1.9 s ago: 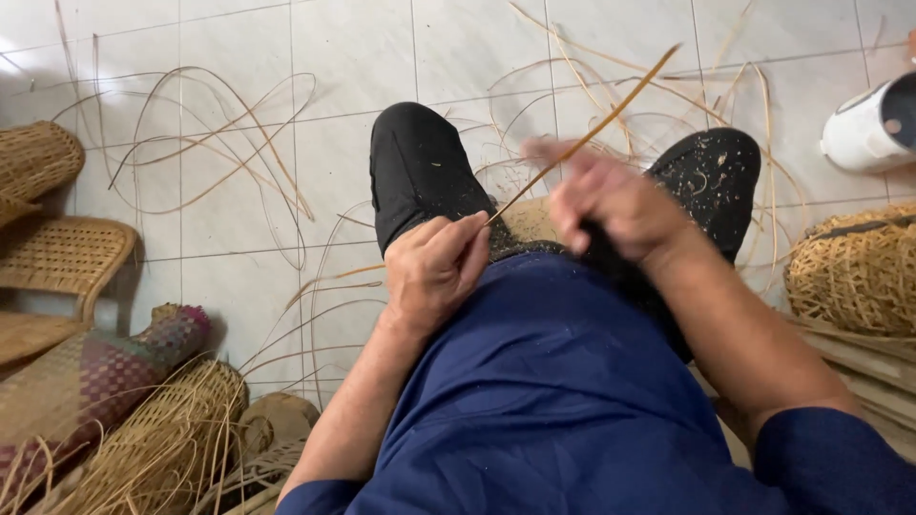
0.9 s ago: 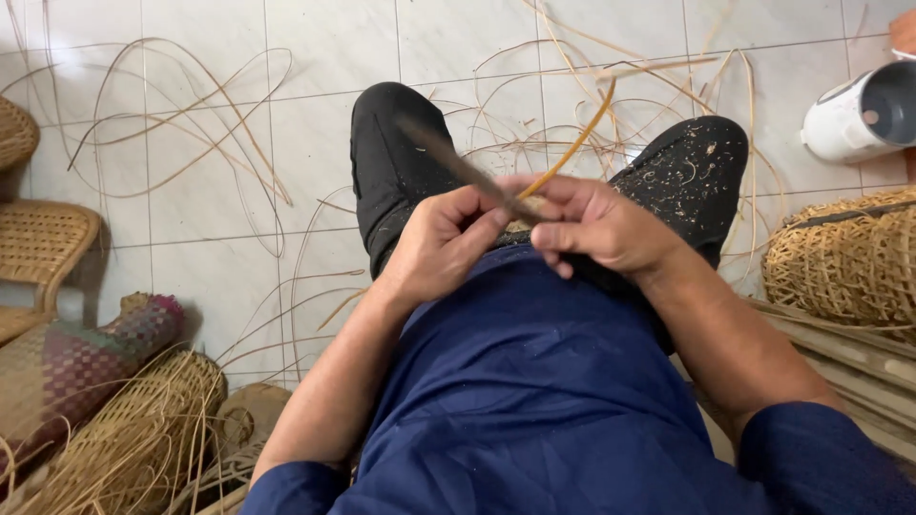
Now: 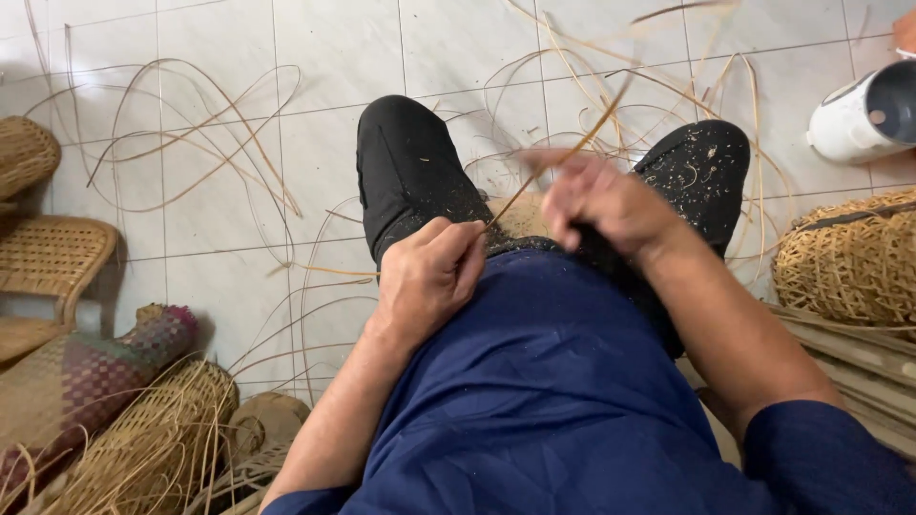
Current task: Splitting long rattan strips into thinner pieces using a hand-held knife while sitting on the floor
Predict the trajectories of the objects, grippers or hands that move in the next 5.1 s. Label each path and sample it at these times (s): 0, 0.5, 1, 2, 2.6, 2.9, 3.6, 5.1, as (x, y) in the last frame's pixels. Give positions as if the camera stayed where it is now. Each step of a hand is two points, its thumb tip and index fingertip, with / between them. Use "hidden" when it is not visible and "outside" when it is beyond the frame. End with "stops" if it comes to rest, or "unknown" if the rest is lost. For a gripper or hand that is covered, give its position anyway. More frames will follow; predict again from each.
long knife with black handle: (555, 193) (553, 158) (498, 200) (492, 200) (493, 197) (496, 202) (633, 161) (534, 181)
long golden rattan strip: (587, 139) (566, 133) (556, 113) (531, 127) (558, 126) (541, 120) (559, 133) (549, 139)
left hand: (481, 237)/(482, 240) (450, 273)/(460, 277) (519, 217)/(523, 219) (505, 220)/(509, 225) (493, 213)/(503, 223) (494, 214)/(513, 225) (480, 220)/(502, 199) (496, 221)/(515, 195)
right hand: (554, 197)/(524, 148) (560, 172)/(532, 137) (513, 229)/(489, 164) (514, 233)/(489, 170) (509, 227)/(521, 179) (507, 230)/(516, 180) (632, 159)/(612, 152) (517, 202)/(523, 194)

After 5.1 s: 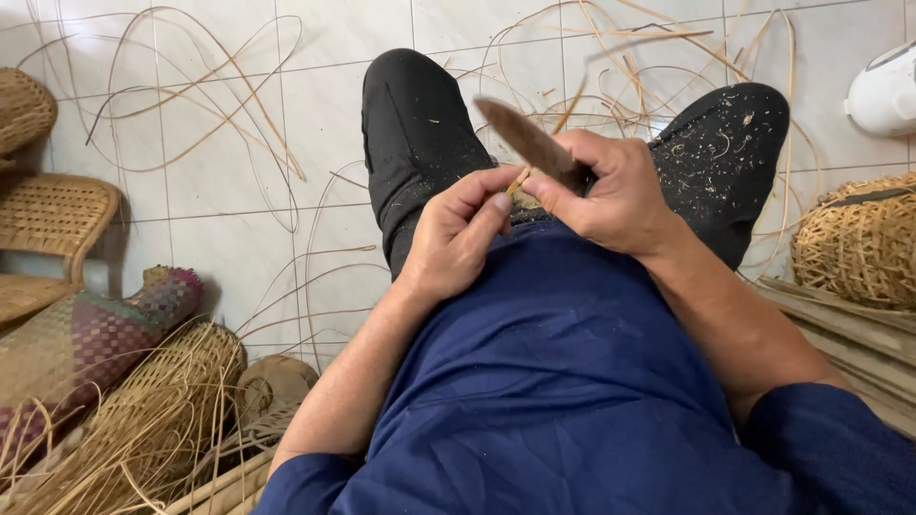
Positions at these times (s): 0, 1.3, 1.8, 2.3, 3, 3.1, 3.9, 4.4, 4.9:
long knife with black handle: (551, 157) (560, 142) (521, 189) (585, 171) (557, 187) (521, 182) (617, 112) (494, 188) (650, 76)
long golden rattan strip: (570, 112) (596, 75) (600, 82) (592, 88) (579, 87) (600, 89) (599, 86) (605, 99) (619, 85)
left hand: (509, 199)/(530, 171) (510, 186)/(521, 188) (504, 187)/(517, 212) (509, 193)/(521, 214) (513, 198)/(517, 208) (509, 201)/(513, 211) (499, 202)/(508, 204) (502, 196)/(497, 199) (473, 221)/(487, 233)
right hand: (533, 179)/(540, 171) (570, 171)/(540, 122) (548, 214)/(509, 154) (578, 170)/(548, 96) (560, 182)/(519, 135) (551, 208)/(510, 162) (623, 129)/(574, 78) (530, 216)/(498, 165) (659, 84)/(624, 38)

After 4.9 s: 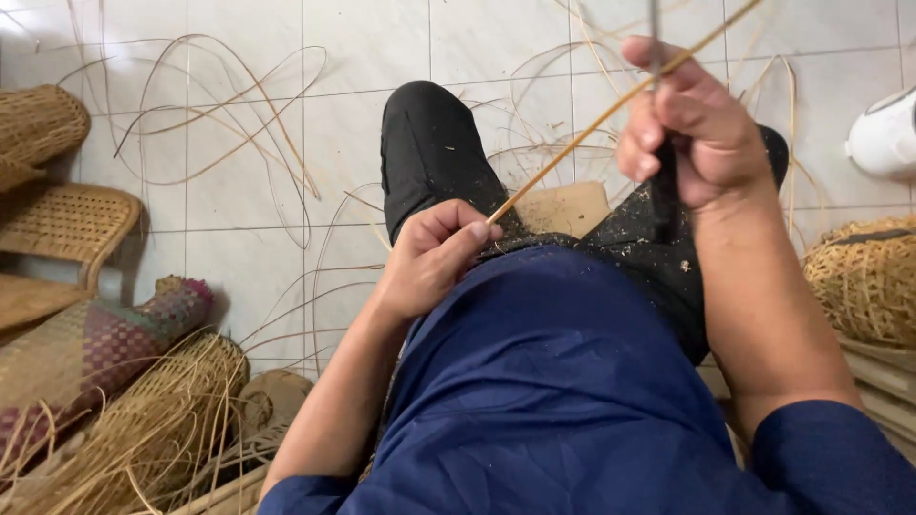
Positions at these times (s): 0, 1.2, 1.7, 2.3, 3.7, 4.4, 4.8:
long knife with black handle: (657, 89) (548, 203) (516, 211) (519, 197) (542, 182) (549, 190) (528, 189)
long golden rattan strip: (627, 97) (604, 81) (614, 68) (661, 78) (619, 71) (642, 79) (610, 75)
left hand: (481, 227)/(494, 239) (484, 216)/(493, 224) (488, 232)/(496, 240) (484, 227)/(490, 222) (486, 239)/(493, 243) (507, 215)/(506, 211) (501, 216)/(499, 214)
right hand: (666, 97)/(632, 52) (547, 202)/(524, 166) (542, 226)/(511, 179) (534, 210)/(501, 171) (558, 205)/(527, 155) (558, 203)/(525, 155) (549, 210)/(513, 159)

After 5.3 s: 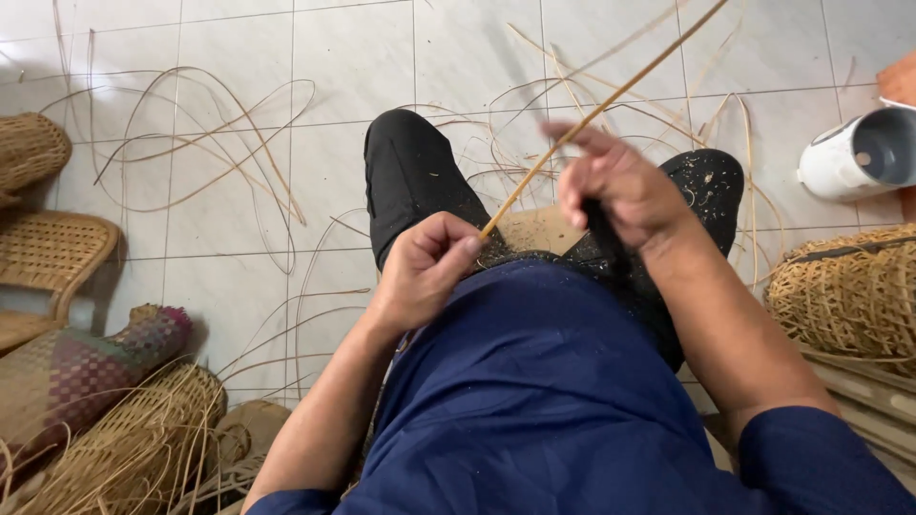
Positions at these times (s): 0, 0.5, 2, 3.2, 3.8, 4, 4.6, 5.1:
long knife with black handle: (572, 169) (554, 192) (525, 205) (486, 203) (480, 210) (479, 200) (522, 180) (486, 207)
long golden rattan strip: (601, 109) (569, 112) (576, 122) (546, 121) (558, 123) (545, 122) (567, 120) (539, 123)
left hand: (476, 244)/(482, 246) (471, 238)/(476, 243) (465, 261)/(470, 263) (496, 219)/(500, 230) (497, 228)/(504, 219) (493, 219)/(496, 224) (482, 214)/(491, 200) (490, 220)/(503, 217)
right hand: (573, 174)/(546, 121) (564, 183)/(527, 141) (543, 222)/(516, 179) (507, 235)/(491, 177) (506, 239)/(489, 171) (501, 234)/(494, 160) (530, 212)/(523, 176) (511, 240)/(497, 169)

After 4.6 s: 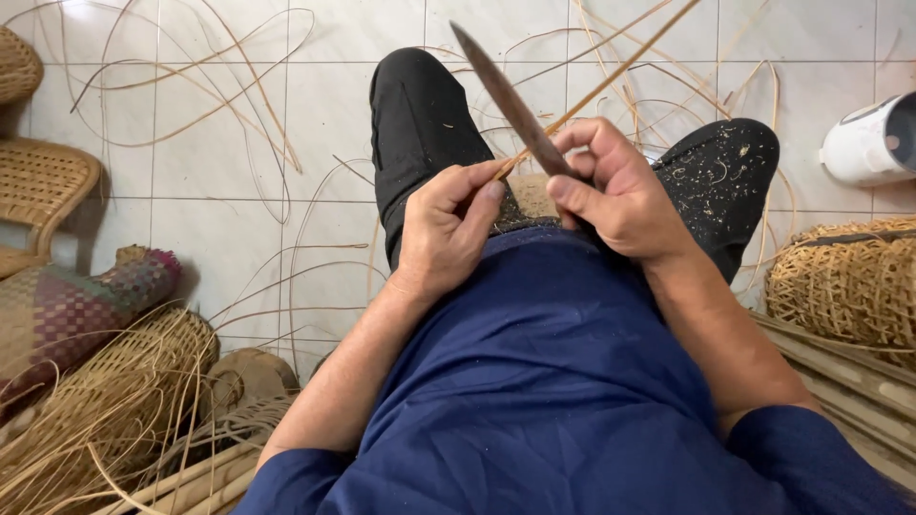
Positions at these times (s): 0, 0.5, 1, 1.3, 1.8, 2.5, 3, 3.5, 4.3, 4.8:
long knife with black handle: (544, 150) (502, 178) (497, 174) (496, 171) (498, 169) (527, 187) (513, 192) (558, 137) (663, 87) (570, 176)
long golden rattan strip: (601, 86) (571, 87) (588, 83) (585, 84) (574, 70) (593, 77) (634, 101) (608, 84) (636, 78) (622, 78)
left hand: (498, 185)/(509, 171) (509, 193)/(522, 191) (515, 198)/(498, 207) (511, 190)/(487, 200) (497, 192)/(508, 208) (486, 198)/(500, 192) (508, 199)/(524, 203) (510, 200)/(520, 195) (498, 212)/(507, 215) (512, 194)/(514, 192)
right hand: (550, 186)/(545, 146) (527, 216)/(518, 137) (523, 215)/(509, 160) (513, 203)/(506, 171) (515, 202)/(519, 157) (560, 220)/(524, 164) (542, 223)/(508, 169) (567, 162)/(550, 121) (666, 98)/(652, 33) (567, 178)/(538, 124)

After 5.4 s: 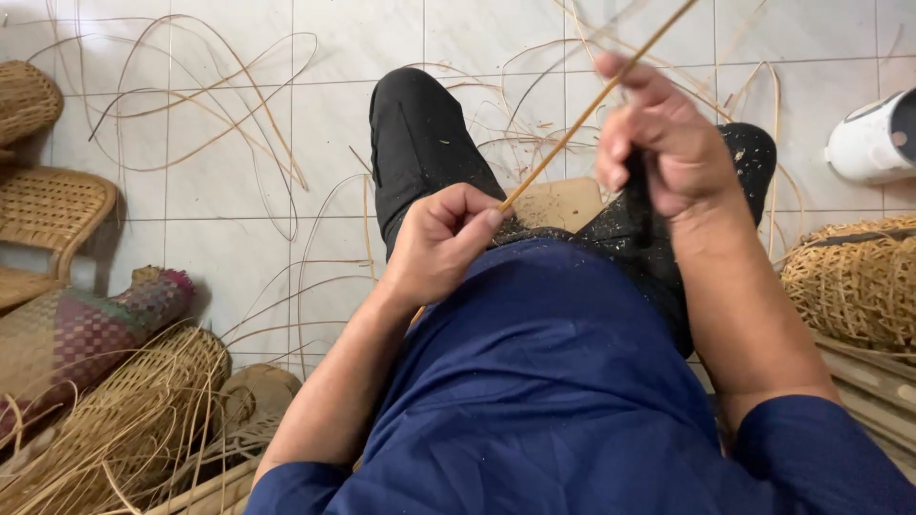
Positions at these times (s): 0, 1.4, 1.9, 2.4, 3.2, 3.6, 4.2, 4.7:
long knife with black handle: (630, 122) (649, 105) (510, 205) (569, 157) (572, 152) (594, 153) (510, 214) (591, 144)
long golden rattan strip: (598, 100) (619, 108) (627, 95) (601, 101) (590, 101) (588, 105) (614, 96) (599, 99)
left hand: (495, 218)/(502, 223) (478, 239)/(487, 247) (509, 224)/(504, 225) (483, 248)/(490, 252) (500, 228)/(502, 229) (497, 231)/(499, 234) (498, 227)/(496, 231) (488, 225)/(490, 228)
right hand: (626, 119)/(603, 64) (659, 125)/(625, 74) (539, 228)/(508, 189) (576, 173)/(552, 126) (578, 170)/(570, 128) (590, 159)/(577, 110) (540, 238)/(511, 187) (605, 153)/(579, 108)

